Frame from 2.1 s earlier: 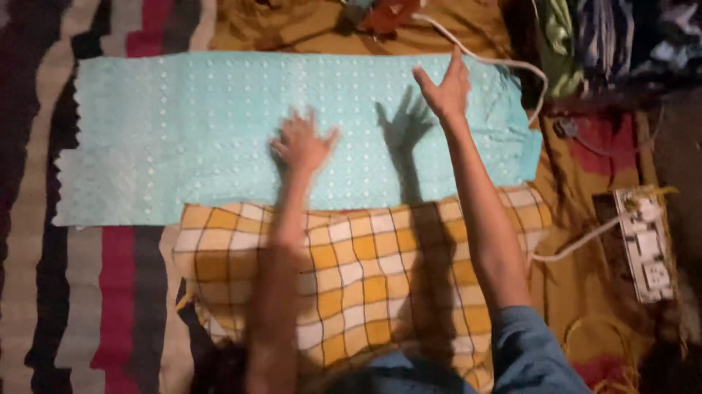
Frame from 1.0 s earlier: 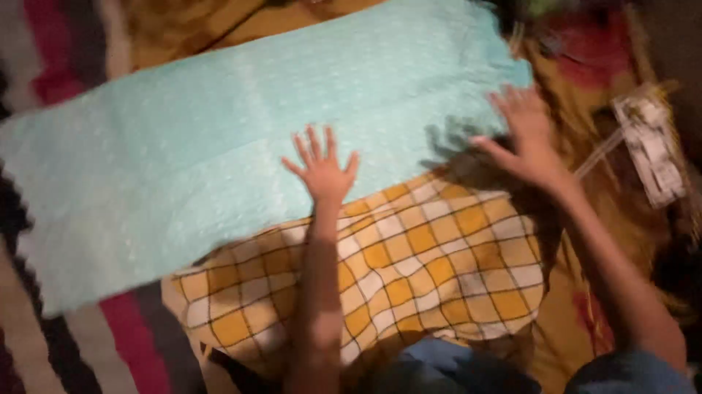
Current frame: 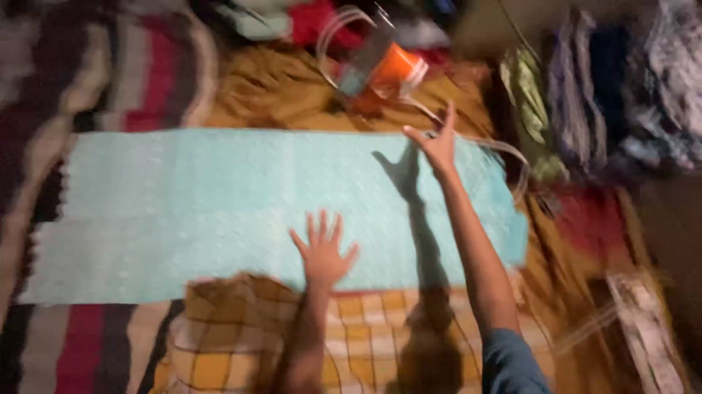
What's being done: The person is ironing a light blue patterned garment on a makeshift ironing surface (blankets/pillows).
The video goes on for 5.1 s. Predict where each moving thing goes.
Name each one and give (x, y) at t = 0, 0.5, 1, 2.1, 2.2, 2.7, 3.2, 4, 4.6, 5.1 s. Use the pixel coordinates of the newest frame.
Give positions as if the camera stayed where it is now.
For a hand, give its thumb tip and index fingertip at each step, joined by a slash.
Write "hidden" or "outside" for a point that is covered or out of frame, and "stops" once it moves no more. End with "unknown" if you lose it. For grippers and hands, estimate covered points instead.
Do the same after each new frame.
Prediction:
orange and white electric iron: (384, 69) (317, 34) (431, 161) (455, 226) (452, 222) (427, 234) (433, 224) (449, 237) (457, 238) (452, 247)
left hand: (354, 244)/(336, 215) (351, 233)/(331, 203) (347, 240)/(330, 212) (348, 241)/(324, 212) (348, 242)/(325, 212) (349, 246)/(326, 211) (369, 249)/(350, 223) (372, 250)/(345, 215) (364, 238)/(343, 201) (364, 252)/(347, 201)
right hand: (407, 128)/(443, 97) (395, 68)/(397, 64) (493, 162)/(503, 158) (463, 227)/(473, 207) (457, 212)/(472, 200) (448, 227)/(453, 205) (440, 219)/(454, 206) (460, 211)/(470, 202) (446, 189)/(471, 192) (443, 173)/(471, 178)

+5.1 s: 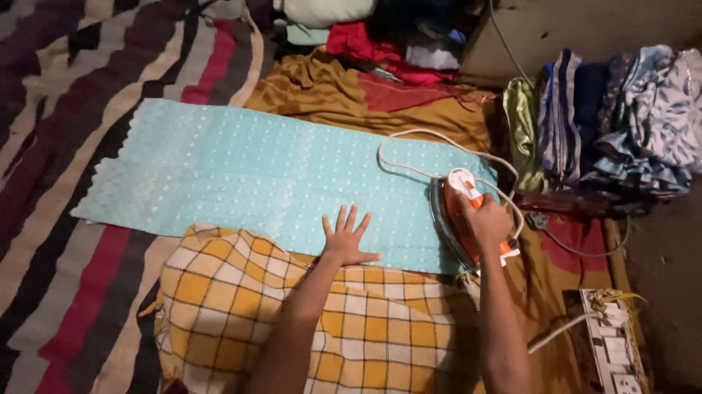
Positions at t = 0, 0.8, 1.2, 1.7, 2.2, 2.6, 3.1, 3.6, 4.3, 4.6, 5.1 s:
orange and white electric iron: (467, 219) (461, 215) (450, 225) (454, 214) (435, 226) (433, 221) (427, 215) (416, 225) (418, 214) (426, 211) (417, 217)
left hand: (379, 260)/(368, 213) (375, 264)/(369, 209) (373, 267)/(371, 209) (376, 267)/(373, 210) (375, 266)/(364, 205) (375, 265)/(366, 203) (376, 264)/(361, 201) (377, 264)/(362, 198) (375, 267)/(372, 205) (378, 262)/(366, 204) (369, 241)/(352, 211)
right hand: (459, 194)/(483, 203) (463, 204)/(477, 194) (455, 220)/(468, 207) (454, 209)/(471, 200) (444, 221)/(453, 210) (436, 217)/(445, 206) (436, 209)/(444, 200) (421, 214)/(431, 210) (426, 209)/(436, 199) (439, 219)/(448, 212) (427, 214)/(436, 208)

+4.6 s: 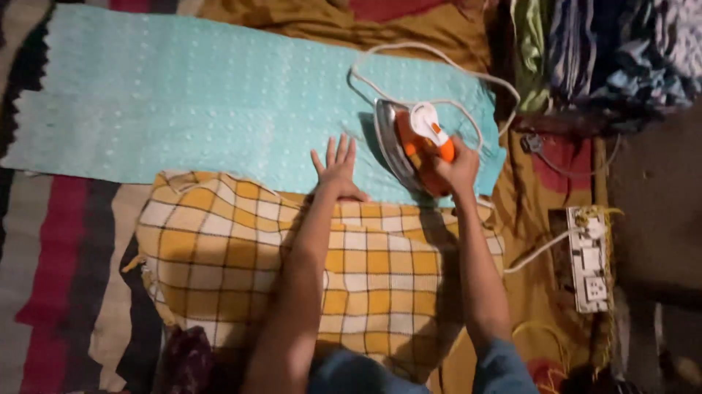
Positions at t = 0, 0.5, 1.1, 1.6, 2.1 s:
orange and white electric iron: (420, 148) (410, 154) (399, 146) (386, 146) (383, 151)
left hand: (367, 203)/(353, 140) (356, 181)/(337, 148) (319, 152)/(295, 133) (311, 156)/(297, 139) (310, 157)/(297, 140)
right hand: (434, 156)/(444, 148) (421, 150)/(431, 143) (412, 145)/(418, 134) (398, 145)/(406, 138) (389, 146)/(393, 132)

